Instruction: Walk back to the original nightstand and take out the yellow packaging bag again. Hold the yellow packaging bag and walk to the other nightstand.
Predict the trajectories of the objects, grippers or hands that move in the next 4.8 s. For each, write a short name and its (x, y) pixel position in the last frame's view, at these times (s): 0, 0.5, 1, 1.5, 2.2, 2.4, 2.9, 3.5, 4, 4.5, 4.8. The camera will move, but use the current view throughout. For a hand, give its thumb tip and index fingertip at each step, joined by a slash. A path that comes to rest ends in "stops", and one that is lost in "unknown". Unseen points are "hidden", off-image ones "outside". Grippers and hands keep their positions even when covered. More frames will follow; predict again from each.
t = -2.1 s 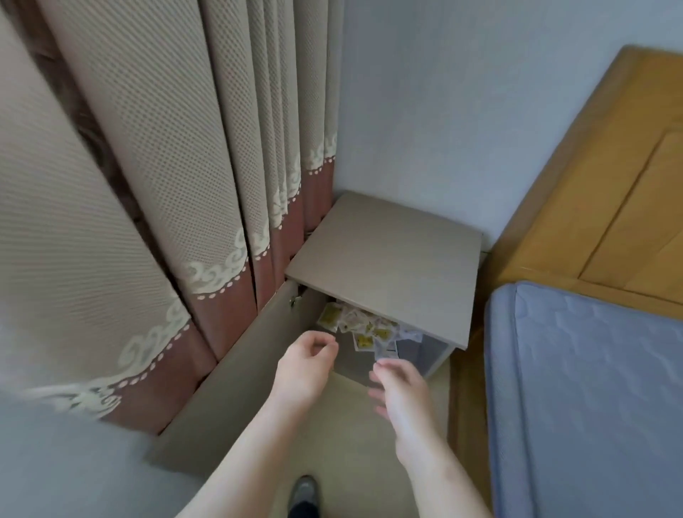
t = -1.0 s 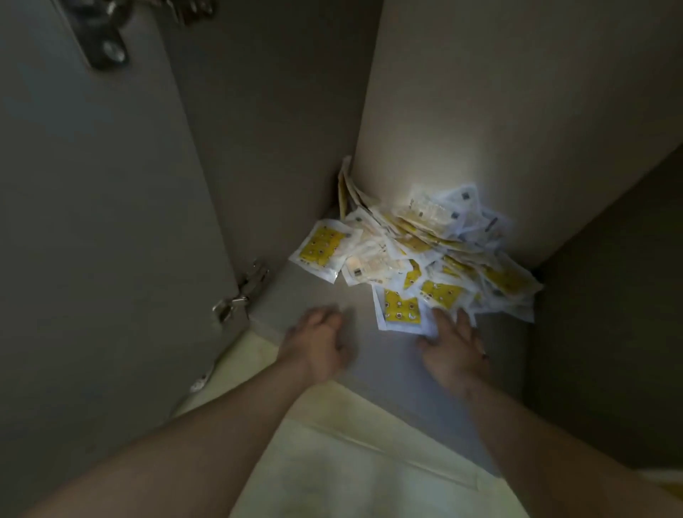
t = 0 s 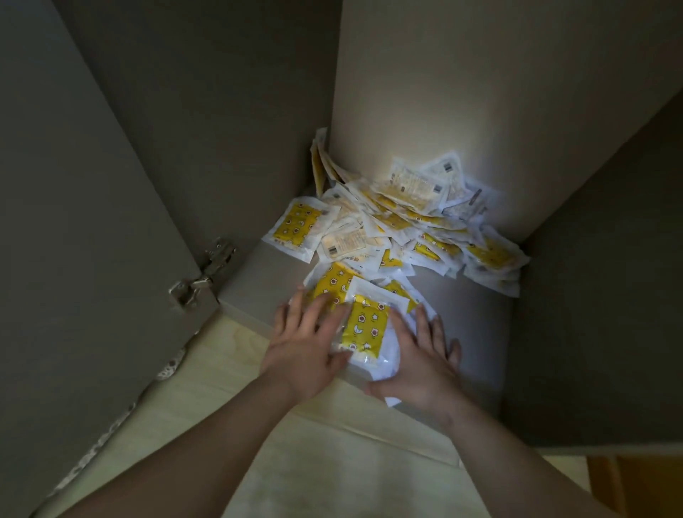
bunch of yellow and white packets: (365, 318) (356, 338) (347, 339) (320, 354) (322, 350) (311, 352) (318, 362) (298, 376) hidden hidden hidden
left hand: (351, 348)/(349, 305) (360, 373)/(348, 320) (345, 336)/(290, 294) (323, 342)/(299, 323) (302, 342)/(301, 332) (304, 343)/(304, 333) (313, 342)/(312, 338) (287, 365)/(285, 351) unknown
right hand: (361, 383)/(393, 298) (357, 405)/(371, 338) (381, 310)/(417, 291) (346, 351)/(348, 309) (395, 335)/(388, 335) (409, 309)/(401, 311) (330, 362)/(319, 346) (310, 365)/(323, 337) unknown

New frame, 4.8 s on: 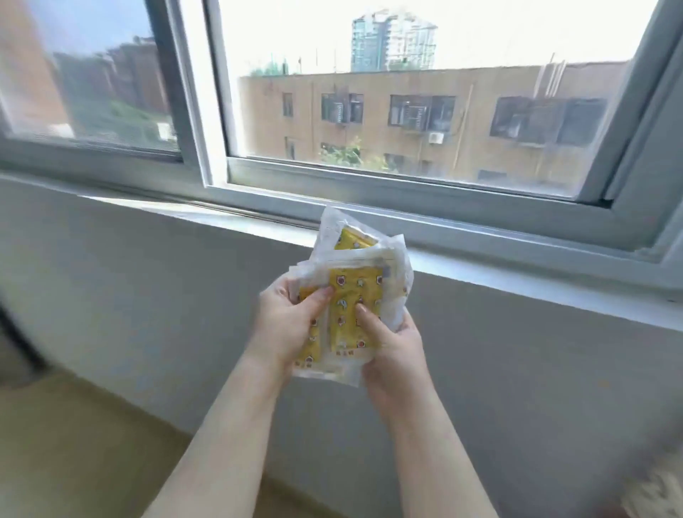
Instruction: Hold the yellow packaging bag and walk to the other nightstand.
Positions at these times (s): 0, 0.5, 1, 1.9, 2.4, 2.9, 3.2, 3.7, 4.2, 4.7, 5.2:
bunch of yellow and white packets: (349, 299) outside outside outside hidden hidden hidden hidden hidden hidden hidden
left hand: (332, 289)/(332, 278) outside outside unknown
right hand: (349, 308)/(353, 288) outside outside outside outside unknown

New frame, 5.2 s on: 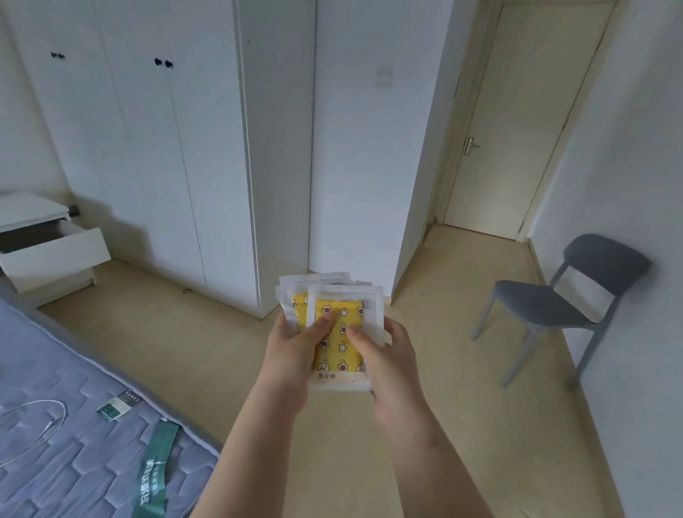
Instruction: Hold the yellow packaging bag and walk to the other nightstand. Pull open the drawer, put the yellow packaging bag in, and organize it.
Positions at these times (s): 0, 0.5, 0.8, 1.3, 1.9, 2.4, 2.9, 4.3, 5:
bunch of yellow and white packets: (334, 331) (296, 229) (284, 205) (231, 185) (131, 162) (81, 151) (32, 157) (31, 223) (56, 259)
left hand: (335, 316)/(329, 307) (273, 217)/(291, 218) (267, 198)/(276, 199) (217, 184)/(220, 183) (120, 162)/(115, 160) (71, 153)/(69, 148) (20, 161)/(20, 159) (27, 228)/(28, 230) (46, 261)/(44, 267)
right hand: (347, 327)/(364, 315) (305, 226)/(309, 228) (293, 202)/(295, 207) (238, 187)/(238, 191) (139, 164)/(137, 163) (88, 153)/(87, 155) (39, 159)/(36, 159) (39, 224)/(35, 223) (63, 258)/(64, 261)

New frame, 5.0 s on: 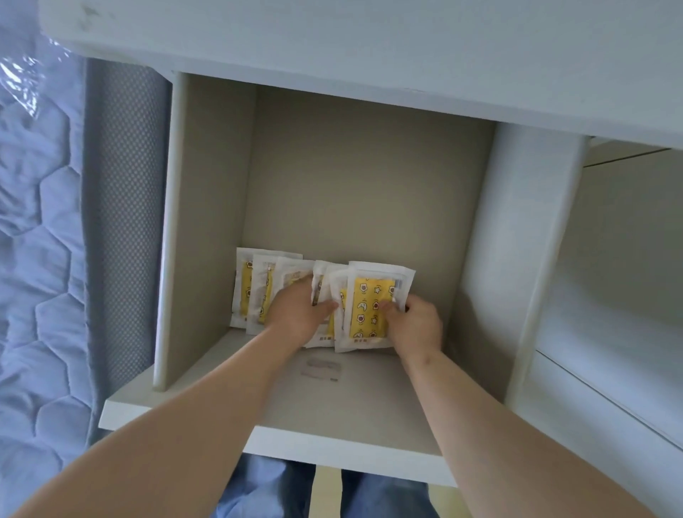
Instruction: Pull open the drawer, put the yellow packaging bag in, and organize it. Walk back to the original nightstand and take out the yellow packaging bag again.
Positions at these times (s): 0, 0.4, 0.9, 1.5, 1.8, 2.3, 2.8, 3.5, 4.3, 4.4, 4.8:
bunch of yellow and white packets: (361, 307) (365, 306) (373, 309) (347, 308) (351, 311) (349, 330) (349, 330) hidden hidden hidden hidden
left hand: (336, 294)/(325, 290) (306, 306)/(305, 269) (364, 313)/(360, 253) (326, 309)/(329, 251) (330, 311)/(333, 252) (326, 327)/(321, 271) (307, 341)/(306, 251) unknown
right hand: (386, 299)/(382, 298) (412, 310)/(420, 288) (379, 315)/(392, 260) (345, 313)/(360, 264) (368, 316)/(365, 270) (370, 345)/(372, 290) (388, 388)/(408, 318) unknown

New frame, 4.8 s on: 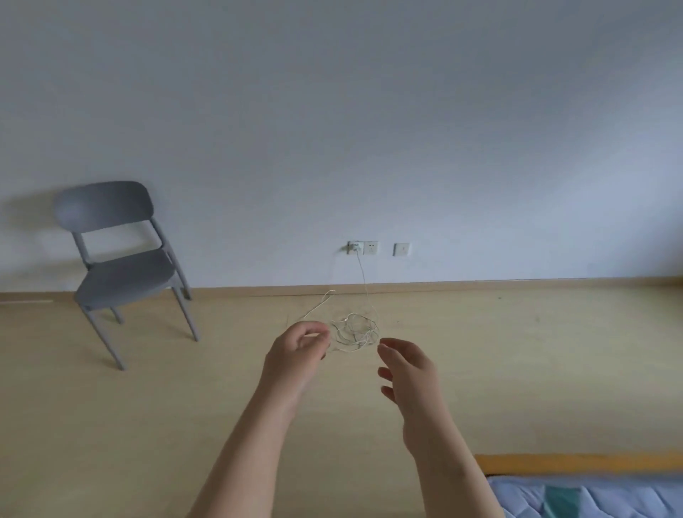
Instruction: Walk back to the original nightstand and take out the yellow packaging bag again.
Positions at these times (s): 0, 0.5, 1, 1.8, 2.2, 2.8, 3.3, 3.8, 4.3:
left hand: (326, 331)/(333, 330) (454, 211)/(459, 211) (527, 167)/(531, 166) outside outside outside outside outside outside
right hand: (379, 346)/(376, 339) (482, 230)/(481, 226) (545, 182)/(543, 179) outside outside outside outside outside outside

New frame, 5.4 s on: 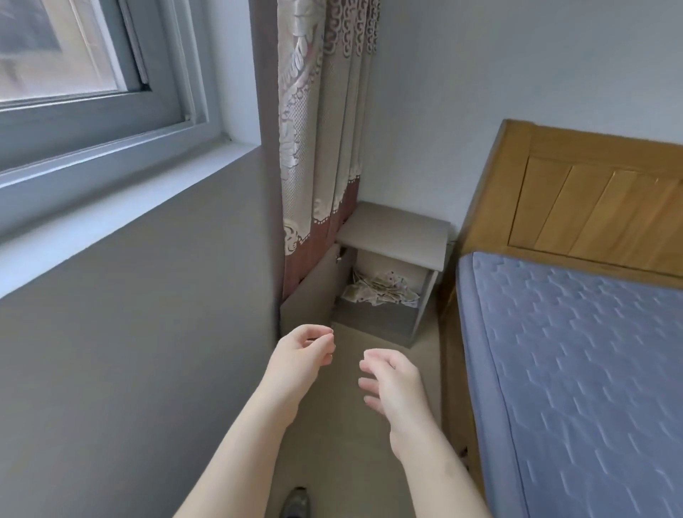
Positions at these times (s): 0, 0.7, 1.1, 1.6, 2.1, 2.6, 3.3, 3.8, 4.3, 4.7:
small stack of yellow and white packets: hidden hidden hidden hidden hidden hidden (388, 277) (391, 286) (389, 298) (387, 307)
left hand: (331, 335)/(338, 329) (382, 203)/(386, 202) (398, 182)/(401, 180) (392, 210)/(395, 208) (371, 276)/(374, 274) (377, 293)/(378, 293) (376, 303)/(372, 293) (377, 307)/(370, 293) (375, 311)/(377, 297) (367, 306)/(372, 302)
right hand: (366, 355)/(360, 351) (397, 208)/(395, 206) (410, 186)/(408, 184) (408, 217)/(407, 215) (388, 282)/(385, 282) (386, 297)/(385, 297) (387, 290)/(390, 278) (376, 306)/(377, 300) (381, 309)/(384, 293) (388, 318)/(384, 304)

